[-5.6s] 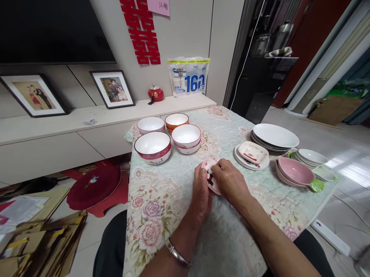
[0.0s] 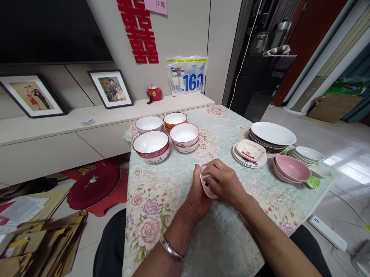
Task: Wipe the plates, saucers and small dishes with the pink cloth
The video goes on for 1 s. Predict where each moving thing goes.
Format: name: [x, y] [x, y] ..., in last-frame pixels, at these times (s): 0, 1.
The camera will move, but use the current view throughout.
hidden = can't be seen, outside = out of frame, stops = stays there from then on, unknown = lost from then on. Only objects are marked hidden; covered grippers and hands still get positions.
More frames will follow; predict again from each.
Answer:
pink cloth: [218, 198] [224, 203]

